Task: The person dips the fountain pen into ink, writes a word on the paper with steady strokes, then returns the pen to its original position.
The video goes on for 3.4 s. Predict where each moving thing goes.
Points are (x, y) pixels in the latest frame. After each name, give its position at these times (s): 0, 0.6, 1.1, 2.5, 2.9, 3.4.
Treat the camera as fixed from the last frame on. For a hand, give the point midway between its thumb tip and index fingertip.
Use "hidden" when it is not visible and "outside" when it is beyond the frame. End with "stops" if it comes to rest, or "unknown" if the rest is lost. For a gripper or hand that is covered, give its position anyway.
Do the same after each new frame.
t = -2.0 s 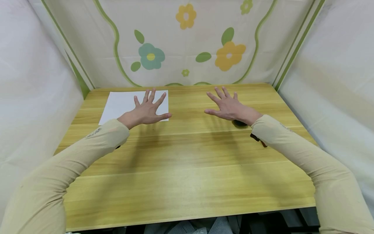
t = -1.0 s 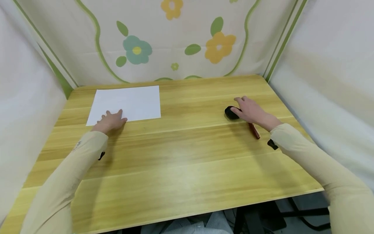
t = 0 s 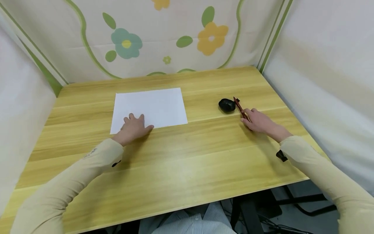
dark red fountain pen: hidden (244, 114) (243, 112) (244, 104) (242, 101) (246, 95)

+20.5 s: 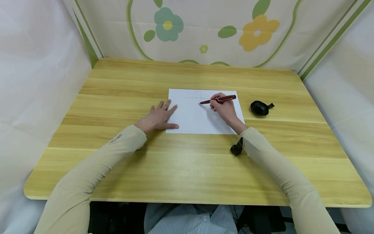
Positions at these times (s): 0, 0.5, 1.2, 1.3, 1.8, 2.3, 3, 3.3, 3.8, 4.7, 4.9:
dark red fountain pen: (218, 100) (217, 101) (217, 102) (217, 102) (216, 103) (216, 104) (215, 106) (215, 106) (215, 106) stops
right hand: (211, 100) (211, 101) (210, 102) (210, 102) (209, 103) (209, 104) (208, 105) (208, 105) (208, 107) stops

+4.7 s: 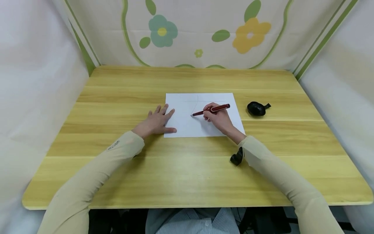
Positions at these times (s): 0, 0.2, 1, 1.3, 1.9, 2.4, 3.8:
dark red fountain pen: (211, 110) (211, 111) (209, 113) (209, 113) (207, 115) (206, 116) (204, 119)
right hand: (204, 111) (204, 111) (202, 113) (202, 114) (200, 116) (199, 118) (197, 120)

